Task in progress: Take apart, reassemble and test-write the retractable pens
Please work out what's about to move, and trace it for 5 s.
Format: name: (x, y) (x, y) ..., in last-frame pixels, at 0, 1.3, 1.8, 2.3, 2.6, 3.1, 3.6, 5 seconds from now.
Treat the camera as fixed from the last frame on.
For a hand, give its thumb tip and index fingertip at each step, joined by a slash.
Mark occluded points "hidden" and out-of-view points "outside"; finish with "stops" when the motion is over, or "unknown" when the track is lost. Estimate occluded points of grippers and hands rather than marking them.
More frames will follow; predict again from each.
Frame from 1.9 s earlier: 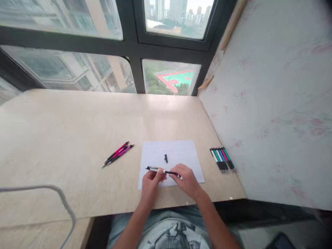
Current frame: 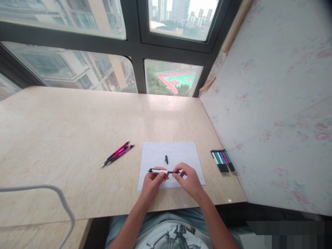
black pen front tube: (174, 172) (177, 170) (178, 163) (170, 159) stops
thin ink refill: hidden (168, 171) (166, 167) (170, 169) (172, 170) (172, 170) (171, 170) (173, 161)
small metal pen spring: hidden hidden hidden hidden hidden (175, 171) (179, 163) hidden
left hand: (164, 172)/(165, 171) (161, 171)/(162, 169) (157, 170)/(158, 167) (161, 170)/(162, 168) (165, 171)/(166, 170) stops
right hand: (174, 174)/(174, 173) (180, 172)/(177, 171) (181, 165)/(179, 164) (180, 159)/(175, 165) (175, 172)/(174, 174) (175, 172)/(172, 173) (181, 164)/(178, 163) (176, 165)/(174, 166)

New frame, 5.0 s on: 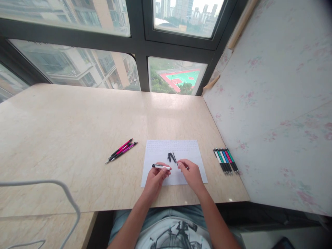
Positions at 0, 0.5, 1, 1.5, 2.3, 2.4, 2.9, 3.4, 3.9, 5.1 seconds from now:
white pen barrel with black clicker: (161, 167) (166, 169) (160, 168) (160, 167) (168, 168) (172, 166) (184, 158) (183, 158) (183, 158) (169, 169)
left hand: (167, 168)/(166, 167) (173, 171)/(171, 170) (167, 169)/(166, 168) (166, 169)/(166, 168) (172, 172)/(170, 170) (171, 173)/(170, 172) (170, 176)/(171, 178) (169, 174)/(170, 178) (172, 175)/(175, 180) (171, 175)/(173, 173)
right hand: (179, 163)/(176, 164) (175, 167)/(172, 170) (181, 165)/(179, 164) (182, 161)/(179, 159) (176, 171)/(174, 171) (179, 170)/(178, 169) (186, 166)/(185, 163) (183, 172)/(181, 180) (172, 181)/(173, 191) (179, 171)/(177, 181)

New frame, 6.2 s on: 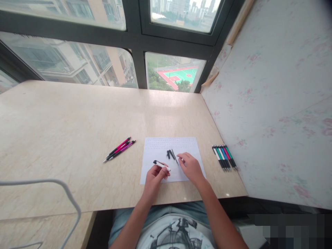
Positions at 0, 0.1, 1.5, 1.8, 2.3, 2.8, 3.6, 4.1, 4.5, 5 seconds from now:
white pen barrel with black clicker: (162, 165) (162, 165) (160, 163) (162, 163) (159, 163) (158, 164) (155, 163) (160, 166) stops
thin ink refill: (175, 156) (175, 156) (175, 156) (175, 156) (175, 156) (176, 157) (182, 164) (176, 168) (174, 168) (174, 169)
left hand: (166, 168)/(167, 168) (166, 168)/(167, 168) (164, 165)/(165, 164) (165, 166)/(166, 165) (162, 165)/(163, 164) (161, 166)/(162, 164) (159, 165)/(160, 163) (164, 168)/(165, 165) stops
right hand: (180, 160)/(176, 158) (180, 158)/(175, 156) (171, 168)/(168, 167) (171, 168)/(169, 169) (180, 162)/(177, 162) (178, 164)/(179, 164) (189, 169)/(187, 168) (184, 171)/(181, 171) (180, 168)/(181, 174) (179, 168)/(181, 176)

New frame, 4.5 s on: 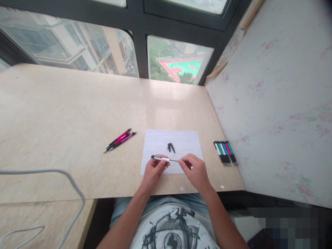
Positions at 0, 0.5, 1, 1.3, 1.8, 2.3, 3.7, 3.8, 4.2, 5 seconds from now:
left hand: (165, 161)/(166, 158) (165, 161)/(166, 158) (165, 160)/(166, 158) (164, 159)/(165, 157) (161, 157)/(161, 156) (161, 158)/(162, 156) (162, 158)/(162, 155) (162, 158)/(162, 155) (164, 159)/(165, 157) (160, 157)/(160, 155)
right hand: (180, 161)/(181, 167) (179, 160)/(181, 169) (178, 160)/(179, 169) (178, 161)/(179, 169) (180, 151)/(176, 149) (177, 150)/(173, 147) (187, 160)/(187, 161) (186, 161)/(185, 161) (180, 161)/(179, 162) (183, 153)/(178, 158)

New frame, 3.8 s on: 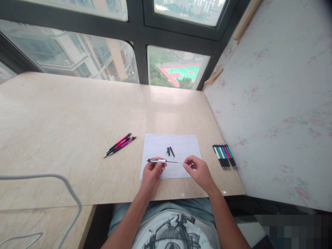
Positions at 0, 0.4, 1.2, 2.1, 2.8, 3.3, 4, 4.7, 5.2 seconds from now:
black pen front tube: (172, 151) (172, 151) (172, 151) (186, 162) (181, 163) (174, 163) stops
right hand: (185, 165)/(185, 166) (179, 166)/(179, 167) (183, 157)/(178, 163) (190, 163)/(189, 163) (185, 164)/(184, 163) (176, 166)/(175, 164) (176, 164)/(176, 168) stops

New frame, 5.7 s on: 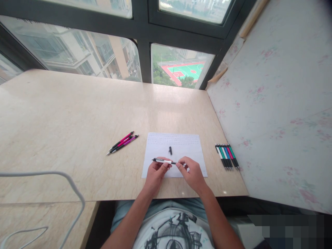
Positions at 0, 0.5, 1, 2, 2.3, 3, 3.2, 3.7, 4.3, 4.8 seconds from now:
black rubber pen grip: (171, 150) (171, 150) (171, 150) (171, 150) (171, 150) (187, 160) (187, 161) (177, 163) (173, 160) (172, 160)
right hand: (177, 164)/(178, 167) (179, 162)/(180, 172) (177, 164)/(179, 168) (182, 158)/(180, 159) (171, 155)/(172, 151) (191, 162)/(189, 161) (192, 162)/(189, 161) (181, 165)/(178, 163) (183, 158)/(180, 159) (170, 153)/(167, 152)

